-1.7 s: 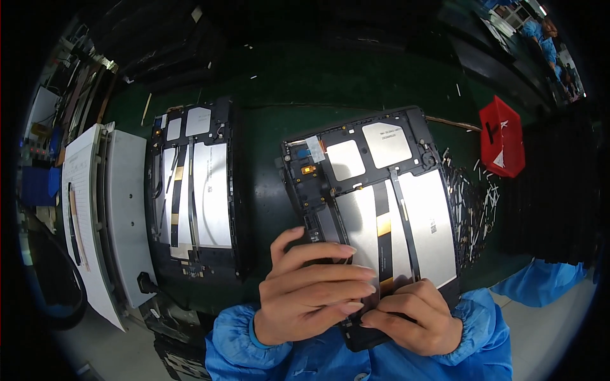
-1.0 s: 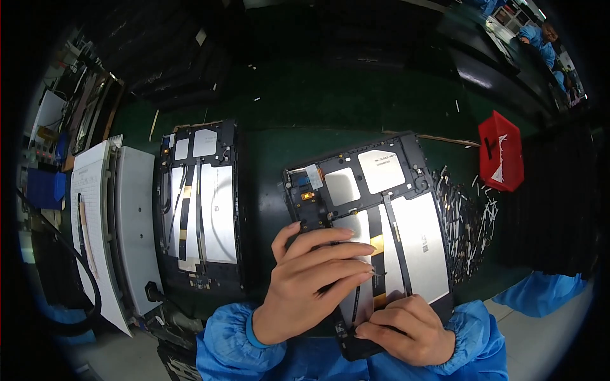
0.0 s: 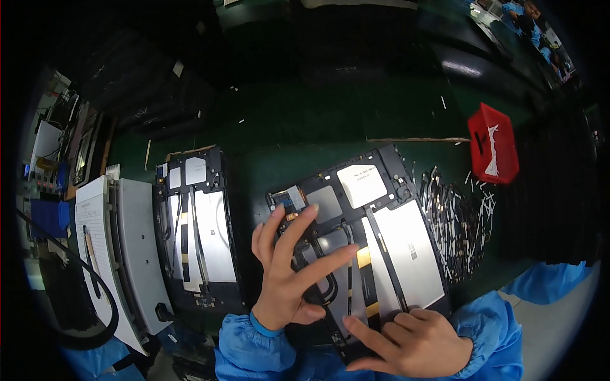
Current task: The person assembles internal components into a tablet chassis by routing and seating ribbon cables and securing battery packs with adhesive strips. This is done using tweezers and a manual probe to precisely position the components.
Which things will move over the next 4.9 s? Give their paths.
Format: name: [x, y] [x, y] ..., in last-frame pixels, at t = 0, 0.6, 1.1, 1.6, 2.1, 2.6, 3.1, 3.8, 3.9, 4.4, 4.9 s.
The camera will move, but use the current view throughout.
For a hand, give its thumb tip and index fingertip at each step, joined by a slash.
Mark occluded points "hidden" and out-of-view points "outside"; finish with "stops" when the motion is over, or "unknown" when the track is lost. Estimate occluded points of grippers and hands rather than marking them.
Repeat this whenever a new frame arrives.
black tablet chassis with silver panels: [362, 252] [367, 252] [557, 124] outside hidden hidden hidden hidden hidden hidden hidden
thin black ribbon cable: [350, 270] [342, 273] [501, 122] hidden hidden hidden hidden hidden hidden hidden hidden
thin black ribbon cable: hidden hidden hidden hidden hidden hidden [482, 230] [460, 330] [450, 330] [392, 320] [403, 298]
black tweezers: hidden hidden hidden hidden hidden hidden [496, 247] [470, 368] [456, 370] outside [412, 325]
left hand: [332, 319]/[350, 249] [327, 325]/[296, 277] [273, 307]/[271, 212] [286, 282]/[279, 255] [279, 280]/[277, 248] [238, 301]/[233, 268] [401, 364]/[403, 347] [422, 370]/[412, 358] [411, 373]/[398, 360] [363, 369]/[355, 361] [286, 368]/[332, 320]
right hand: [358, 366]/[359, 320] [425, 286]/[439, 247] [593, 201]/[563, 131] unknown

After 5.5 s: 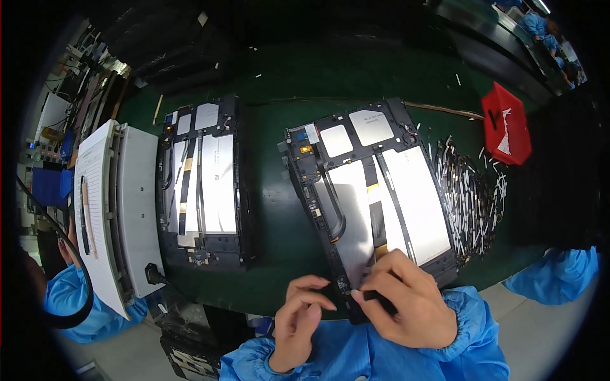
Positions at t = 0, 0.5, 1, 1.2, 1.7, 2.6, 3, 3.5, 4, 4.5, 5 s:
thin black ribbon cable: [372, 255] [372, 229] [359, 222] [360, 224] [330, 322] [303, 316] [330, 314] [353, 345] [332, 321] [327, 263] [326, 262]
black tweezers: [381, 301] [377, 293] [373, 295] [371, 297] [355, 316] hidden hidden hidden hidden hidden hidden
white adhesive backing strip: hidden hidden hidden hidden [330, 322] [326, 306] [333, 310] [352, 321] hidden hidden hidden
left hand: [313, 306]/[333, 308] [339, 289]/[332, 284] [338, 290]/[330, 285] [343, 290]/[331, 285] [334, 299]/[327, 288] [258, 307]/[266, 286] [330, 317]/[328, 305] [350, 305]/[347, 286] [356, 293]/[348, 284] [358, 262]/[359, 249] [359, 260]/[360, 250]
right hand: [365, 295]/[370, 287] [367, 294]/[369, 277] [366, 297]/[364, 282] [366, 298]/[365, 280] [353, 315]/[349, 299] [339, 315]/[348, 298] [343, 312]/[348, 295] [376, 333]/[357, 325] [526, 134]/[526, 130] [375, 293]/[366, 279] [376, 294]/[370, 280]

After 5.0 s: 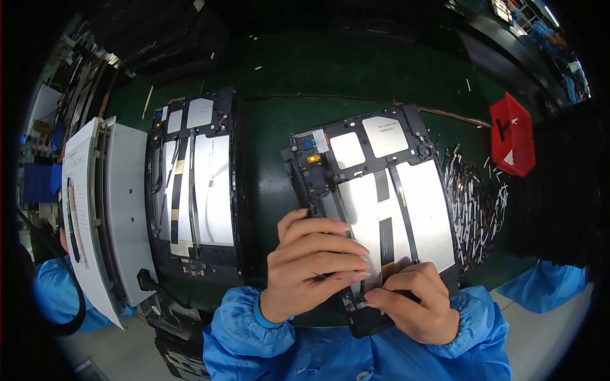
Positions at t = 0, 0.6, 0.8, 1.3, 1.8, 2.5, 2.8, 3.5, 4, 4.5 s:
black tablet chassis with silver panels: [382, 211] [382, 211] [382, 211] [382, 211] [382, 211] [382, 211] [382, 211] [397, 221] hidden hidden
thin black ribbon cable: [329, 276] [340, 270] [340, 268] [364, 260] [364, 257] [365, 235] [368, 235] [378, 251] hidden hidden
left hand: [363, 274]/[365, 266] [359, 267]/[358, 262] [359, 270]/[356, 266] [367, 254]/[371, 244] [366, 255]/[372, 243] [363, 300]/[364, 218] [351, 259]/[363, 212] [295, 350]/[298, 245] [369, 266]/[344, 170] [378, 222]/[363, 152]
right hand: [378, 307]/[373, 294] [378, 312]/[371, 298] [377, 315]/[369, 300] [375, 315]/[364, 305] [374, 315]/[363, 305] [373, 326]/[376, 287] [362, 353]/[364, 301] [459, 266]/[460, 214] unknown

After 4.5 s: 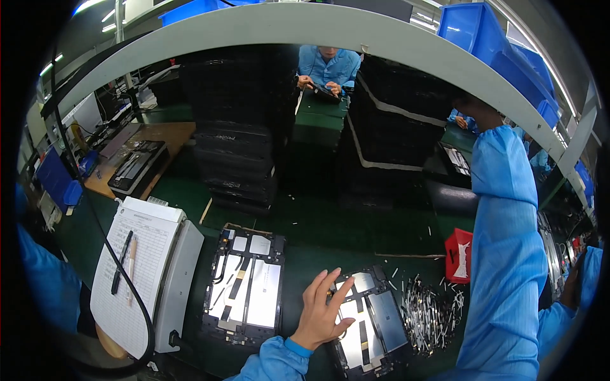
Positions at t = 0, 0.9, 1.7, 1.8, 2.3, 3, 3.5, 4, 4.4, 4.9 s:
thin black ribbon cable: hidden hidden [425, 334] [430, 341] [362, 380] [385, 354] [379, 334] [372, 335] [350, 329] [345, 333]
black tweezers: hidden hidden [438, 337] [446, 344] outside [382, 363] [366, 364] [363, 368] [359, 367] [357, 365]
left hand: [360, 315]/[352, 282] [351, 310]/[351, 289] [338, 338]/[337, 327] [362, 359]/[358, 347] outside outside/[338, 377] [340, 368]/[331, 364] [333, 369]/[327, 365] [335, 371]/[330, 367] [339, 369]/[331, 365]
right hand: [473, 72]/[463, 69] [462, 110]/[459, 109] [432, 336]/[432, 334] [431, 345]/[429, 343] outside [365, 366]/[368, 360] [360, 368]/[359, 358] [358, 372]/[356, 362] stops

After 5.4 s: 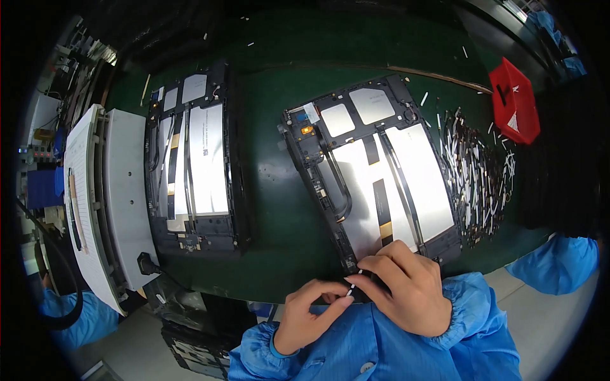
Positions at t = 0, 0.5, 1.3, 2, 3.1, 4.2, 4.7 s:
thin black ribbon cable: [350, 291] [359, 317] [345, 311] hidden [350, 250] [366, 219] [363, 221]
black tweezers: [377, 282] [388, 287] [407, 295] hidden hidden hidden hidden
white adhesive backing strip: [350, 291] [359, 317] [356, 294] [420, 299] hidden hidden hidden
left hand: [348, 300]/[344, 290] [349, 291]/[350, 278] [364, 307]/[367, 301] [360, 301]/[350, 291] [371, 243]/[372, 231] [372, 206]/[370, 202] [368, 204]/[367, 200]
right hand: [360, 280]/[368, 265] [380, 293]/[378, 281] [378, 302]/[372, 281] [437, 285]/[432, 271] [382, 276]/[381, 260] [382, 277]/[371, 265] [383, 278]/[373, 265]

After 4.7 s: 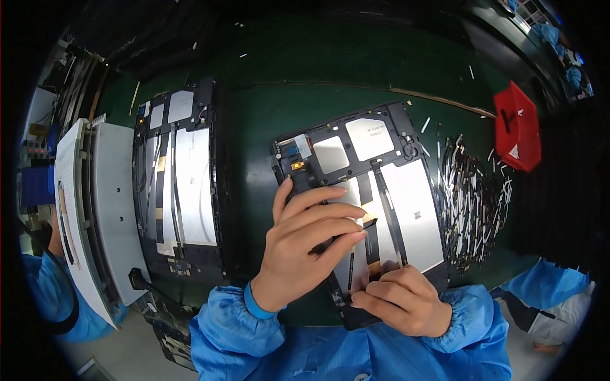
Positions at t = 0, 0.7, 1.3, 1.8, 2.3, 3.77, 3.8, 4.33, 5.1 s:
thin black ribbon cable: [353, 253] [352, 227] [355, 233] [356, 237] [350, 274] [354, 240] [355, 241] [340, 236] [346, 256]
black tweezers: hidden hidden hidden [431, 239] [391, 256] [375, 215] [381, 212] [450, 245] hidden
left hand: [359, 238]/[357, 235] [358, 267]/[349, 234] [352, 285]/[341, 208] [359, 329]/[351, 276] [352, 305]/[351, 270] [372, 310]/[346, 231] [373, 305]/[346, 224] [313, 282]/[283, 222] [229, 352]/[202, 270]
right hand: [369, 306]/[360, 296] [366, 308]/[363, 302] [348, 352]/[349, 292] [407, 222]/[373, 202] [370, 246]/[360, 229] [370, 224]/[370, 194] [372, 225]/[373, 191] [432, 246]/[437, 219] [483, 262]/[487, 208]

